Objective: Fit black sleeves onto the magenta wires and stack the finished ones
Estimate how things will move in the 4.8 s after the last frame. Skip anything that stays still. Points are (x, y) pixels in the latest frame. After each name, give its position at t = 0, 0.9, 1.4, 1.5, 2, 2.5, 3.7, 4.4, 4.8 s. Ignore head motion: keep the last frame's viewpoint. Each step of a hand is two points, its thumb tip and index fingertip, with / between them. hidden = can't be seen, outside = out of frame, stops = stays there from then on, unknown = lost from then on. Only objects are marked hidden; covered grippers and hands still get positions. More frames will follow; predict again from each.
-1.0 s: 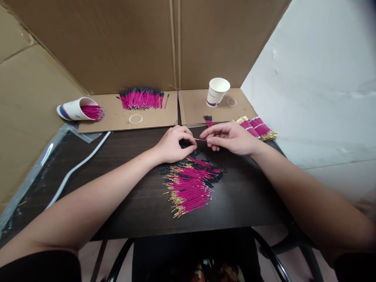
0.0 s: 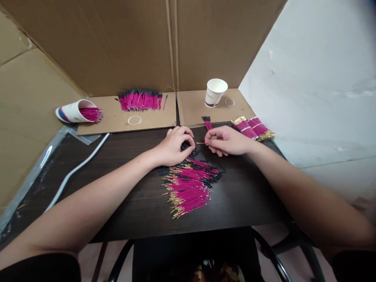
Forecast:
magenta wire with gold terminal: (205, 143) (202, 138) (202, 138) (202, 138) (200, 137) (199, 138) (198, 136) (202, 131) (216, 122)
small black sleeve: hidden (193, 135) (193, 136) (193, 136) (193, 137) (193, 138) (194, 136) (195, 129) (212, 116)
left hand: (192, 147)/(192, 148) (190, 136)/(194, 135) (191, 136)/(194, 136) (191, 137)/(194, 136) (190, 137)/(194, 137) (191, 138)/(195, 138) (192, 137)/(195, 136) (188, 139)/(191, 130) (188, 140)/(191, 133)
right hand: (207, 146)/(208, 146) (207, 142)/(206, 141) (206, 143)/(206, 141) (205, 142)/(206, 141) (206, 141)/(207, 141) (204, 140)/(204, 140) (201, 139)/(202, 140) (206, 131)/(205, 134) (216, 123)/(216, 127)

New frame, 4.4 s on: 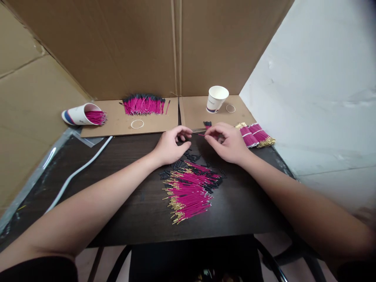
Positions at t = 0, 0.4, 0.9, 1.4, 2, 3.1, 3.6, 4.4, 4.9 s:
magenta wire with gold terminal: (203, 136) (217, 128) (214, 133) hidden hidden hidden hidden hidden hidden
magenta wire with gold terminal: hidden hidden hidden hidden hidden (194, 158) (203, 139) stops
small black sleeve: (197, 134) (213, 121) (212, 125) hidden hidden hidden hidden hidden hidden
left hand: (189, 143)/(192, 135) (189, 144)/(193, 138) (187, 144)/(192, 140) (192, 149)/(194, 150) (195, 153)/(195, 154) (190, 141)/(191, 144) (190, 137)/(194, 137) stops
right hand: (207, 136)/(206, 139) (217, 129)/(218, 133) (217, 133)/(214, 135) (217, 134)/(214, 136) (199, 176)/(205, 175) (200, 161)/(204, 164) (205, 139)/(206, 141) stops

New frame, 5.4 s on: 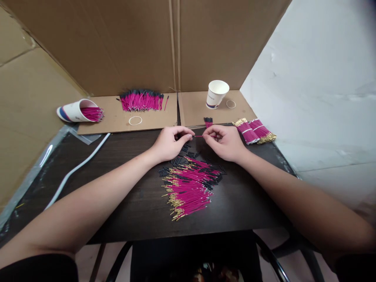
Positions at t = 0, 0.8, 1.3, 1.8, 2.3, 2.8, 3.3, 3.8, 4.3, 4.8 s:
magenta wire with gold terminal: (200, 136) (199, 136) (199, 134) (199, 134) (199, 134) (200, 134) (217, 123) (214, 129) hidden hidden
small black sleeve: (194, 136) (195, 136) (194, 134) (195, 134) (195, 135) (195, 134) (212, 116) (212, 120) hidden hidden
left hand: (191, 136)/(195, 135) (192, 137)/(196, 137) (193, 139)/(195, 136) (194, 138)/(195, 138) (194, 137)/(195, 138) (194, 138)/(195, 135) (193, 141)/(194, 135) (192, 140)/(194, 136) (194, 145)/(195, 146) (195, 147)/(196, 147)
right hand: (204, 137)/(205, 140) (203, 137)/(203, 140) (203, 134)/(203, 137) (202, 135)/(203, 138) (202, 135)/(203, 137) (203, 133)/(203, 137) (215, 123)/(220, 129) (216, 129)/(219, 133) (214, 129)/(216, 131) (227, 181)/(235, 171)

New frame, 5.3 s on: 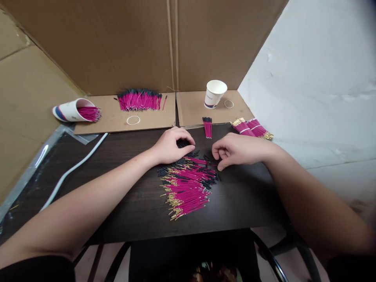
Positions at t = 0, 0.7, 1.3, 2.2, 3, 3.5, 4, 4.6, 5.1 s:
magenta wire with gold terminal: hidden hidden hidden hidden hidden hidden (189, 164) (204, 129) (204, 130)
left hand: (193, 147)/(194, 147) (195, 149)/(197, 150) (195, 149)/(195, 150) (196, 148)/(195, 149) (194, 142)/(192, 144) (192, 140)/(191, 143) (192, 139)/(191, 142) (189, 132)/(188, 135) (190, 132)/(189, 135)
right hand: (219, 170)/(222, 162) (210, 161)/(210, 164) (213, 159)/(213, 163) (207, 157)/(209, 159) (199, 155)/(201, 151) (198, 174)/(198, 177) (199, 166)/(199, 169) (209, 130)/(208, 132) (212, 131)/(208, 133)

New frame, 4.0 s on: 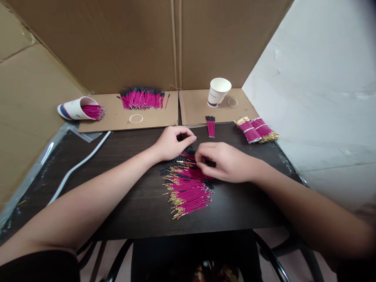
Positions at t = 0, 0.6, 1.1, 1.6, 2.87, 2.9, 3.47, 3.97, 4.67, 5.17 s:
magenta wire with gold terminal: (192, 163) (207, 128) (208, 129) (206, 132) (204, 128) (204, 128) (222, 121) (216, 127) (214, 128) hidden
small black sleeve: hidden (192, 129) (193, 130) (194, 132) (197, 127) (197, 127) (221, 113) (215, 119) (215, 119) hidden
left hand: (195, 138)/(194, 141) (192, 130)/(191, 134) (193, 130)/(192, 134) (195, 133)/(193, 136) (193, 136)/(191, 128) (193, 135)/(190, 126) unknown
right hand: (201, 165)/(202, 168) (213, 129)/(212, 131) (215, 130)/(212, 132) (213, 131)/(211, 134) (209, 129)/(208, 132) (210, 129)/(208, 131) (221, 126)/(226, 134) (218, 129)/(222, 136) (217, 128)/(216, 128) (215, 129)/(215, 128)

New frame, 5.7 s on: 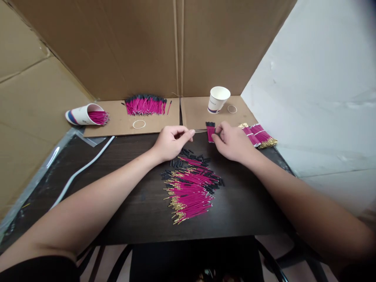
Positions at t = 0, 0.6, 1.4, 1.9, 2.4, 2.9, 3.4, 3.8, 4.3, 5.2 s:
left hand: (196, 133)/(193, 142) (192, 158)/(195, 155) (194, 152)/(194, 152) (195, 146)/(193, 145) (190, 135)/(188, 133) (191, 136)/(189, 134) (193, 138)/(191, 136) stops
right hand: (214, 136)/(216, 135) (201, 183)/(204, 179) (201, 178)/(204, 179) (201, 175)/(204, 177) (205, 141)/(199, 138) (206, 134)/(205, 136) stops

